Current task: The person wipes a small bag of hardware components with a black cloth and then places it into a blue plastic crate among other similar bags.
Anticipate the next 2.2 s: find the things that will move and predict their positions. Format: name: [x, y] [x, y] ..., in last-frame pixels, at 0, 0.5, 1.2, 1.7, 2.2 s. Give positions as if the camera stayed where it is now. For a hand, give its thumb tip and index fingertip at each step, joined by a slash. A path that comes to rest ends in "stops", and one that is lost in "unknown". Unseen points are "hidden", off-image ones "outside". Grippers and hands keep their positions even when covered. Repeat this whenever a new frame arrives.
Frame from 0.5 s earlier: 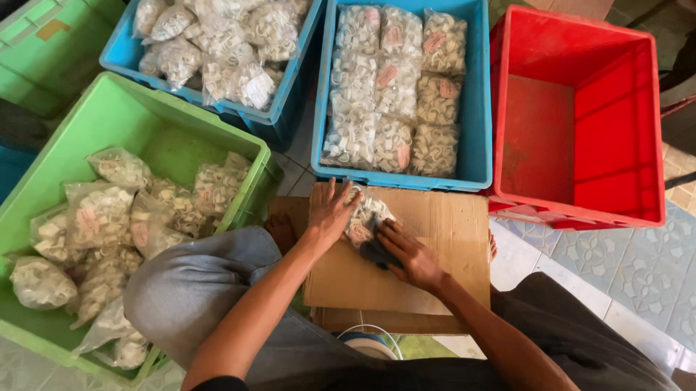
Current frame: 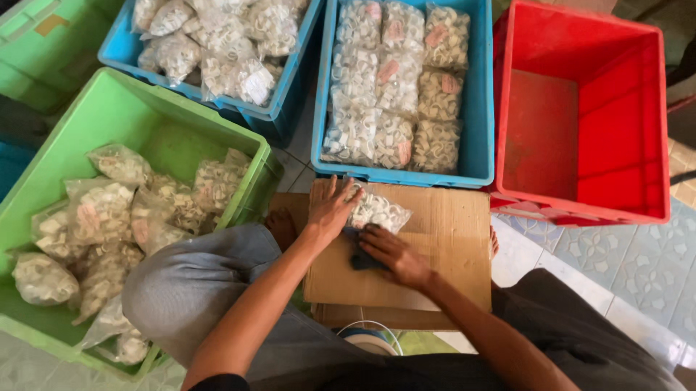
small clear bag of white hardware components: [377, 213] [368, 231] [376, 213] [378, 211] [366, 228]
black cloth: [364, 253] [373, 213] [356, 256] [358, 244] [375, 212]
left hand: [344, 222]/[361, 194] [346, 222]/[363, 194] [351, 205]/[364, 191] [343, 223]/[363, 193] [344, 212]/[364, 195]
right hand: [373, 261]/[364, 237] [386, 225]/[379, 206] [361, 256]/[349, 243] [374, 247]/[360, 228] [382, 224]/[377, 204]

